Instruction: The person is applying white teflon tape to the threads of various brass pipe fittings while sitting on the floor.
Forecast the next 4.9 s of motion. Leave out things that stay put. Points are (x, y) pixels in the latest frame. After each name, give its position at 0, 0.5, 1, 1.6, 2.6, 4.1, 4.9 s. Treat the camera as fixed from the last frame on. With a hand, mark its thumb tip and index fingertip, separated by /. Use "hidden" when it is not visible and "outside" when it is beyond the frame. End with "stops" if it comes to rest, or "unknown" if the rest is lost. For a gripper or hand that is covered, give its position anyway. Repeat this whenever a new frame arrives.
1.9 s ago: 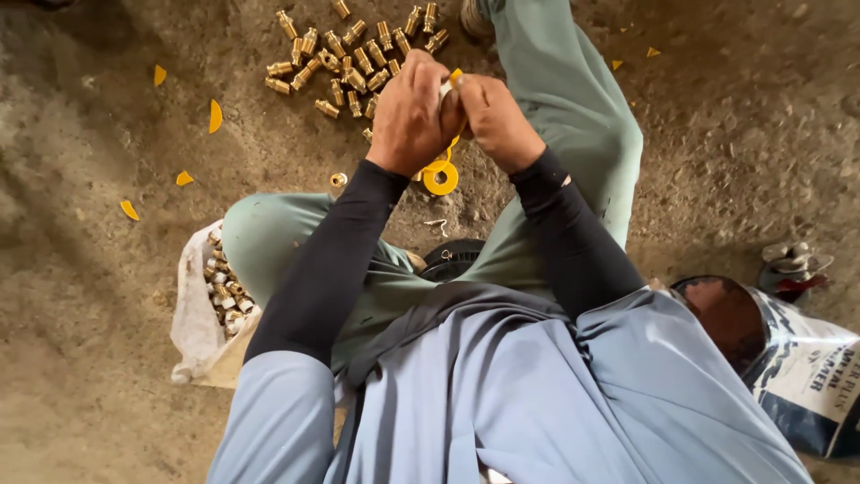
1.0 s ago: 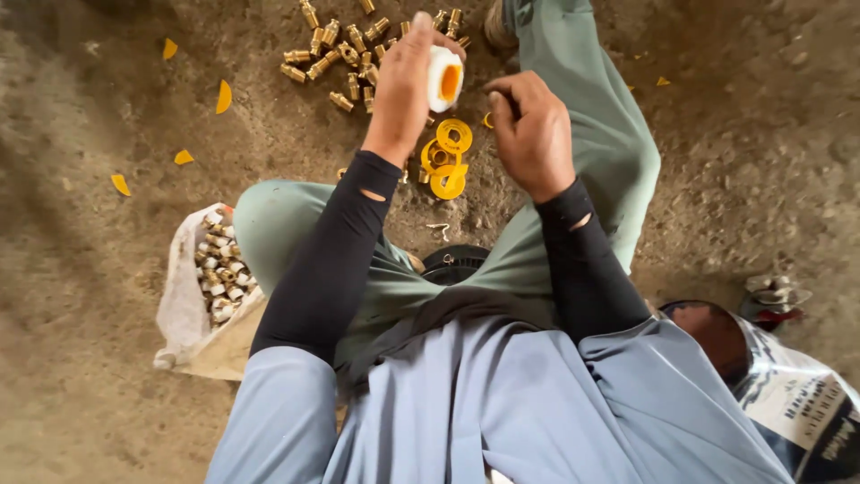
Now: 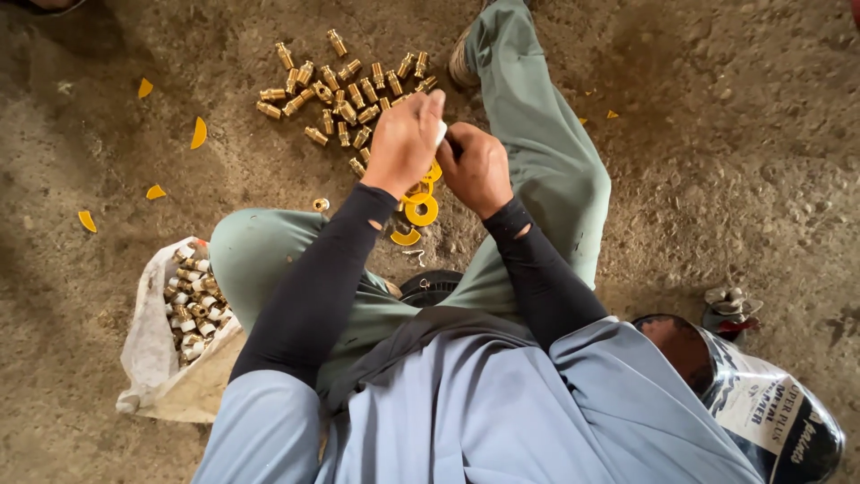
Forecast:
left hand: (438, 94)/(428, 123) (407, 86)/(432, 114) (420, 87)/(436, 121) (435, 97)/(429, 123) (428, 96)/(430, 126) (422, 83)/(440, 114) (434, 98)/(430, 124)
right hand: (442, 140)/(451, 144) (450, 138)/(450, 131) (449, 135)/(445, 134) (445, 141)/(445, 141) (438, 144)/(443, 145) (454, 126)/(461, 126) (425, 168)/(441, 110)

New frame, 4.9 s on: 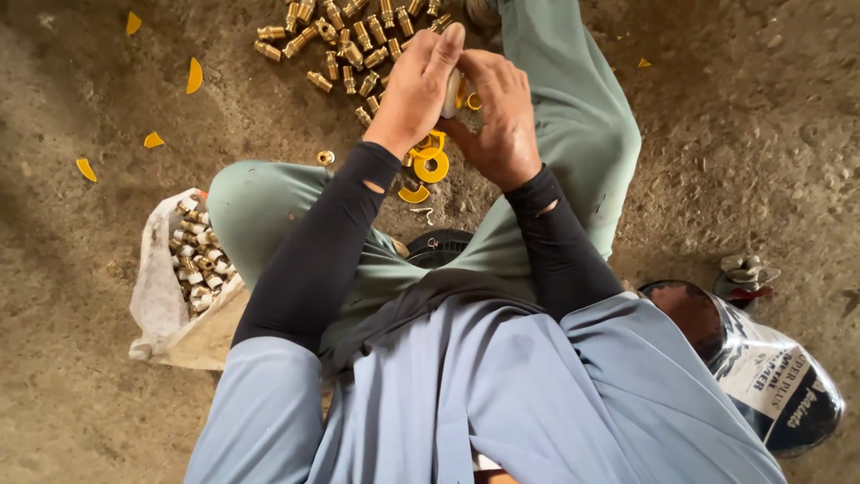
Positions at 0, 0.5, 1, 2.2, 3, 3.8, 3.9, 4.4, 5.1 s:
white teflon tape roll with yellow core: (454, 93) (476, 93) (474, 91) (473, 88) (476, 91) (492, 80) (494, 81) (482, 71) (480, 71)
left hand: (452, 34)/(447, 67) (476, 129)/(488, 56) (478, 119)/(481, 59) (471, 57)/(473, 55) (474, 62)/(472, 54) (479, 96)/(484, 59) (478, 97)/(497, 54) (468, 85)/(474, 54) (467, 81)/(465, 63)
right hand: (439, 118)/(460, 49) (505, 91)/(474, 94) (501, 107)/(478, 61) (475, 118)/(474, 60) (474, 128)/(481, 59) (512, 85)/(491, 56) (512, 83)/(488, 55) (538, 70)/(488, 49) (466, 99)/(482, 75)

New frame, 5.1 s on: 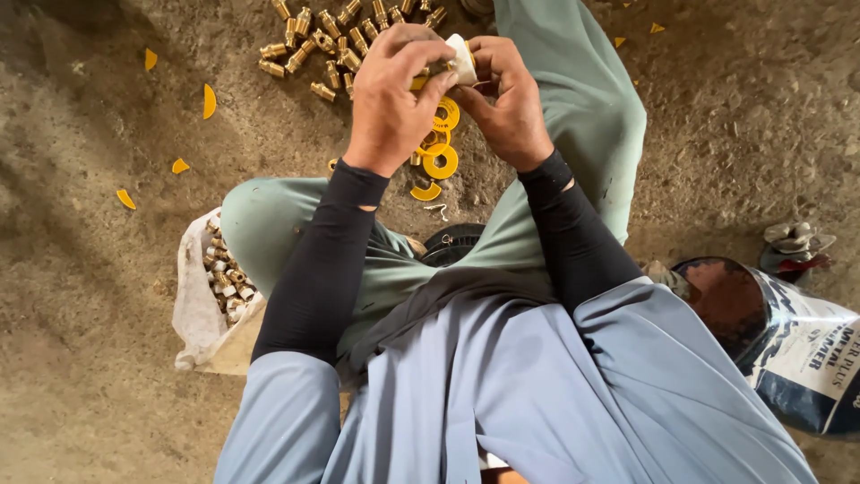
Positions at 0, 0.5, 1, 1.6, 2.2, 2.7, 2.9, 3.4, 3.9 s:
white teflon tape roll with yellow core: (461, 60) (459, 66) (459, 79) (450, 73) (480, 69) (482, 85) (478, 101) (456, 129) (458, 145)
torn strip of white teflon tape: hidden hidden hidden hidden (407, 49) (400, 50) (386, 55) (390, 102) hidden
left hand: (447, 72)/(442, 54) (442, 62)/(432, 60) (437, 76)/(434, 68) (429, 62)/(419, 62) (385, 33)/(383, 35) (376, 12)/(390, 22) (354, 4)/(378, 8) (390, 7)/(388, 27) (449, 157)/(438, 145)
right hand: (451, 90)/(465, 64) (450, 93)/(466, 73) (477, 81)/(479, 80) (464, 75)/(458, 57) (505, 84)/(473, 44) (498, 92)/(470, 67) (498, 107)/(466, 85) (457, 144)/(449, 140) (456, 163)/(456, 152)

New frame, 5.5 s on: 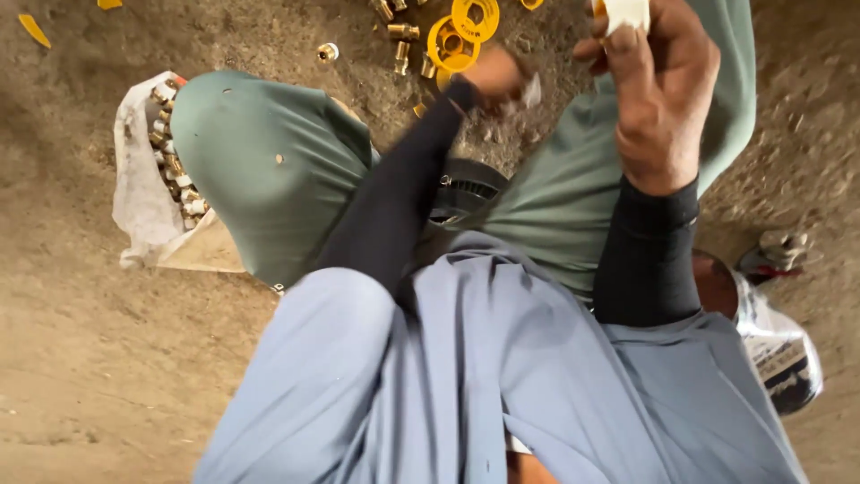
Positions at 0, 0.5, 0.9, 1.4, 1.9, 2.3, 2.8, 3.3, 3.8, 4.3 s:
white teflon tape roll with yellow core: (622, 13) (614, 22) (608, 29) (585, 26) (604, 10) (566, 14) outside (608, 8) (565, 147) (579, 89)
torn strip of white teflon tape: (529, 91) (492, 117) stops
brass pipe fitting: (328, 52) (328, 52) (328, 52) (345, 22) hidden hidden hidden hidden hidden hidden
brass pipe fitting: hidden hidden hidden hidden hidden hidden hidden outside (537, 205) (555, 240)
left hand: (523, 112)/(514, 98) (503, 43)/(488, 32) unknown
right hand: (623, 30)/(604, 17) (622, 50)/(598, 58) (617, 50)/(595, 42) (585, 46)/(572, 49) (600, 31)/(600, 39) (564, 21)/(574, 29) (573, 3)/(581, 5) (589, 46)/(605, 3) (539, 188)/(541, 157) (593, 150)/(611, 120)

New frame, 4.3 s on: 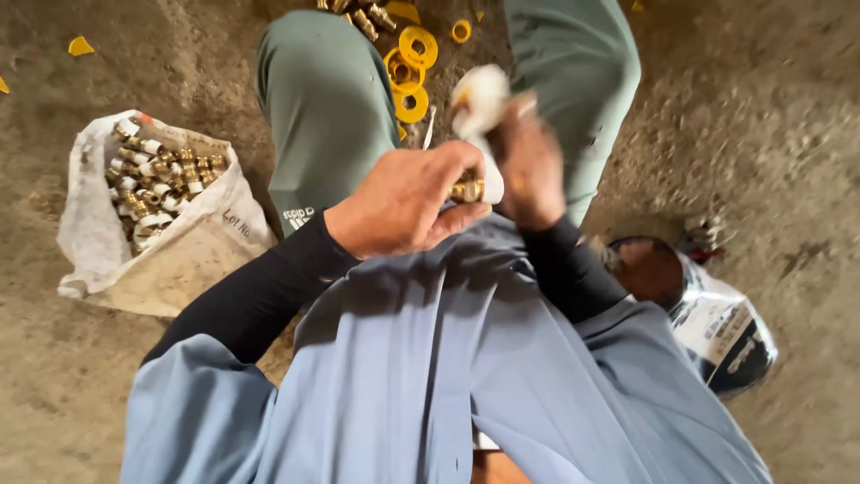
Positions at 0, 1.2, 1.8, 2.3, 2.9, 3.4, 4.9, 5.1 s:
white teflon tape roll with yellow core: (480, 97) (444, 102) (447, 115) (480, 90) (484, 127) (469, 132) (449, 133) (443, 132)
brass pipe fitting: (476, 187) (440, 155) (423, 148) (464, 152) hidden hidden hidden hidden
brass pipe fitting: hidden hidden hidden hidden hidden hidden (156, 144) (217, 124)
left hand: (478, 205)/(474, 165) (448, 146)/(423, 128) (440, 159)/(415, 121) (450, 169)/(461, 141) (217, 225)/(208, 221) (169, 222)/(157, 221) (130, 138)/(137, 128) (173, 115)/(217, 109)
right hand: (500, 140)/(508, 118) (470, 160)/(460, 144) (440, 158)/(429, 136) (492, 111)/(482, 100) (480, 134)/(478, 133) (466, 143)/(467, 137) (471, 120)/(438, 103) (452, 145)/(438, 99)

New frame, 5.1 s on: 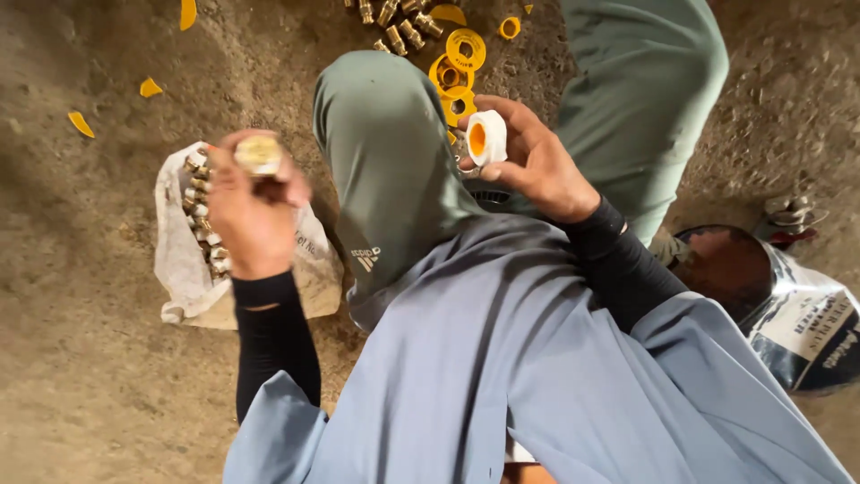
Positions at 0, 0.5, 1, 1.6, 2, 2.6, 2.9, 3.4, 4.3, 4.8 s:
white teflon tape roll with yellow core: (485, 138) (499, 146) (518, 133) (520, 133) (521, 157) (523, 228) (512, 213) (495, 190) (503, 169) (491, 194)
brass pipe fitting: (259, 156) (456, 175) (489, 178) (514, 171) (498, 128) (494, 151) (500, 179) (489, 150) (484, 70) (461, 50)
left hand: (219, 154)/(258, 140) (442, 167)/(460, 171) (494, 183)/(493, 143) (526, 183)/(529, 114) (515, 142)/(502, 110) (510, 175)/(498, 143) (513, 177)/(495, 158) (503, 146)/(482, 133) (454, 43)/(470, 63) (438, 41)/(447, 53)
right hand: (495, 155)/(478, 100) (497, 172)/(493, 119) (500, 167)/(520, 97) (506, 163)/(527, 134) (512, 178)/(513, 154) (538, 214)/(518, 205) (527, 211)/(513, 188) (517, 187)/(496, 175) (498, 198)/(491, 178) (499, 219)/(490, 206)

